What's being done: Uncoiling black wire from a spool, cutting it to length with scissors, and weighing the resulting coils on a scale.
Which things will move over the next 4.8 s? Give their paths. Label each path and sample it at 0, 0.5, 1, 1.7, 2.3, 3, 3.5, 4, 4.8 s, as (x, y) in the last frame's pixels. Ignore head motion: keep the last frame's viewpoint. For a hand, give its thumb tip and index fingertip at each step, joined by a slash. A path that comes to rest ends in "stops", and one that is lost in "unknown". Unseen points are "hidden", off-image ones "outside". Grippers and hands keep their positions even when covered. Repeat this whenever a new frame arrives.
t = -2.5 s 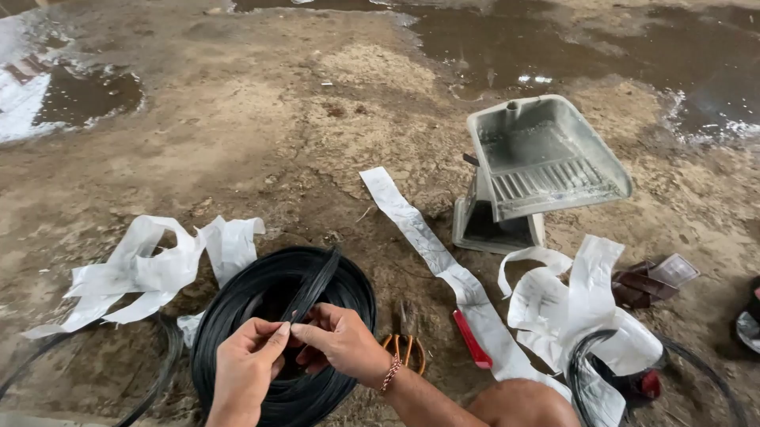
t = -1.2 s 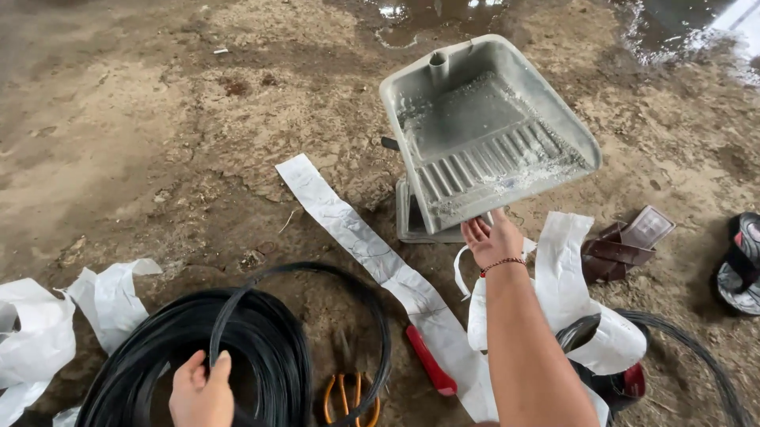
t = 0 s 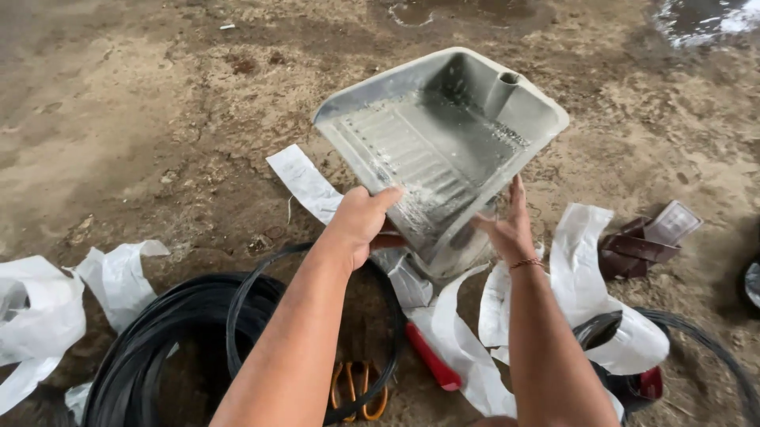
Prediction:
gray plastic tray: (439, 148) (436, 164) (445, 142) (432, 136) (436, 138) (434, 130) (429, 136) (419, 150) (419, 150)
dial weighing scale: (457, 259) (457, 259) (426, 248) (408, 252) stops
small black wire coil: (313, 332) (318, 336) (278, 350) (257, 370) (261, 375) (264, 374) (262, 372) (237, 378) (275, 362)
left hand: (400, 192)/(376, 198) (236, 313)/(226, 304) (190, 341)/(187, 329) (166, 372)/(163, 362) (173, 373)/(169, 361) (178, 372)/(172, 361) (169, 372)/(181, 371) (149, 401)/(177, 377) (171, 415)/(192, 399)
right hand: (469, 217)/(516, 174) (478, 219)/(485, 198) (470, 213)/(479, 226) (421, 335)/(443, 311) (463, 205)/(487, 195) (458, 203)/(489, 187) (445, 212)/(437, 188) (348, 336)/(366, 276) (349, 321)/(364, 329)

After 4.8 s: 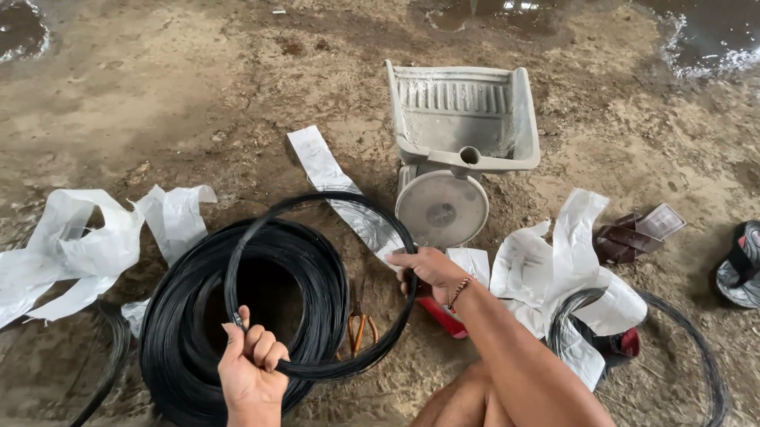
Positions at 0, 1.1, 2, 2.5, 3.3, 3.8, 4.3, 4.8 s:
small black wire coil: (321, 285) (213, 293) (329, 298) (474, 111) (466, 126) (465, 112) stops
left hand: (227, 321)/(244, 311) (82, 380)/(114, 357) (191, 313)/(219, 311) (381, 121)/(382, 129) (389, 133)/(391, 153) (392, 106)/(370, 124) (393, 106)/(370, 127) (400, 119)/(389, 146)
right hand: (385, 259)/(396, 267) (432, 225)/(423, 237) (436, 255)/(420, 225) (583, 124)/(575, 125) (555, 130)/(554, 135) (555, 117)/(546, 123) (561, 103)/(559, 118) (546, 143)/(531, 155)

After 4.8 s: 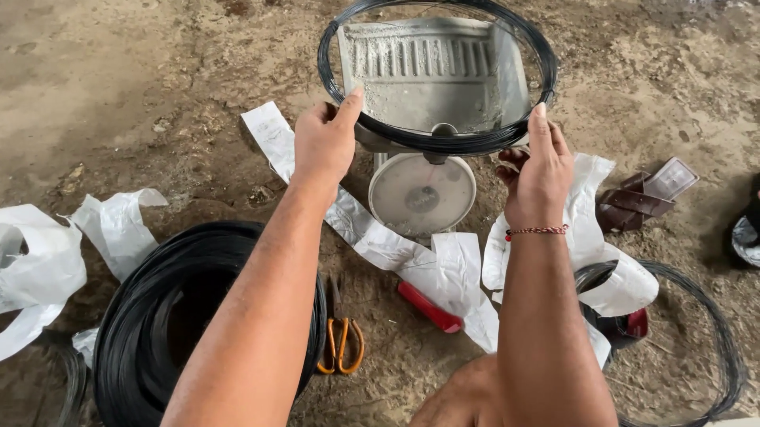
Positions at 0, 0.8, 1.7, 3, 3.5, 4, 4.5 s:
loose black wire strands: hidden hidden hidden (253, 313) (238, 309) (211, 308) (223, 322)
left hand: (356, 94)/(348, 128) (379, 202)/(399, 230) (359, 318)/(350, 347) (251, 332)/(261, 332) (263, 352)/(273, 357) (239, 362)/(246, 357) (247, 377)/(235, 388)
right hand: (541, 110)/(524, 124) (554, 109)/(582, 103) (438, 179)/(443, 174) (321, 307)/(332, 288) (287, 342)/(293, 319) (303, 308)/(296, 306) (267, 325)/(262, 319)

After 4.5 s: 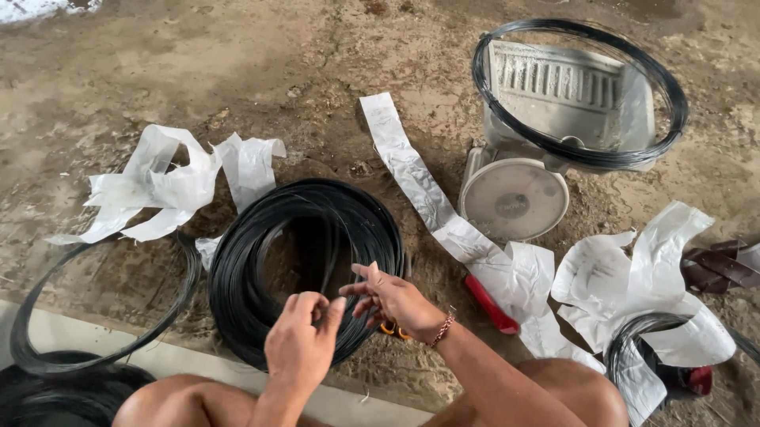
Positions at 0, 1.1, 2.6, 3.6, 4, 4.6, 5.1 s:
loose black wire strands: (330, 255) (166, 212) (291, 240) (333, 244) (332, 243) (247, 247) (318, 265)
left hand: (341, 304)/(325, 312) (157, 319)/(164, 311) (286, 312)/(296, 321) (321, 320)/(313, 341) (320, 318)/(316, 335) (238, 312)/(253, 309) (295, 318)/(295, 324)
right hand: (370, 266)/(353, 265) (367, 262)/(379, 251) (350, 259)/(355, 251) (347, 263)/(370, 231) (341, 228)/(340, 242) (353, 267)/(369, 253) (343, 246)/(318, 250)

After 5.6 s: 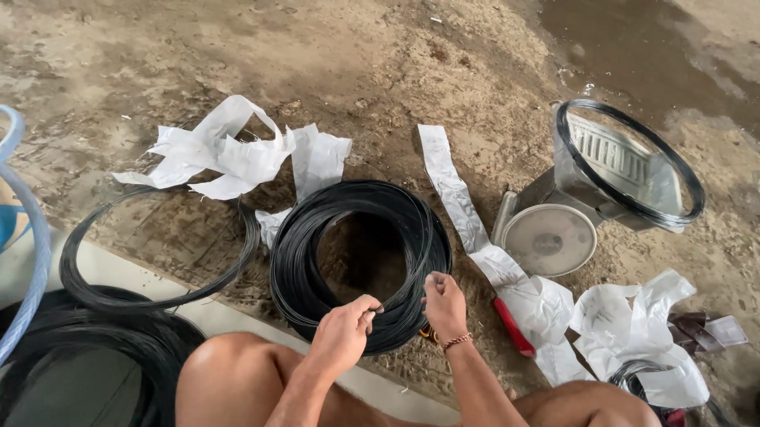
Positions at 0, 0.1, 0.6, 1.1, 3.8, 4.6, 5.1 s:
loose black wire strands: (410, 263) (406, 264) (381, 245) (379, 234) (299, 245) (404, 245) (402, 245)
left hand: (364, 314)/(380, 315) (365, 318)/(375, 326) (380, 306)/(379, 324) (359, 308)/(375, 292) (325, 304)/(331, 311) (373, 315)/(378, 318) unknown
right hand: (429, 277)/(428, 275) (449, 267)/(422, 270) (438, 271)/(428, 272) (414, 268)/(444, 257) (434, 275)/(461, 269) (423, 243)/(434, 241) (424, 228)/(430, 231)

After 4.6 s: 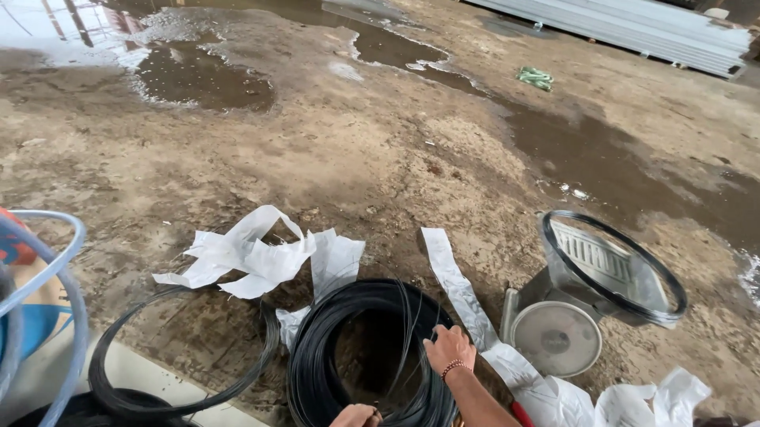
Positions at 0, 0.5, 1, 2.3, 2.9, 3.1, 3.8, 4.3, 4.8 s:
loose black wire strands: (407, 340) (406, 340) (404, 341) (417, 383) (407, 411) (401, 420) (369, 405) stops
right hand: (426, 338)/(436, 336) (426, 323)/(432, 326) (434, 304)/(436, 304) (450, 340)/(436, 342) (447, 381)/(443, 376) (449, 388)/(442, 378) (435, 388)/(425, 379) (432, 394)/(421, 386) (430, 389)/(419, 382)

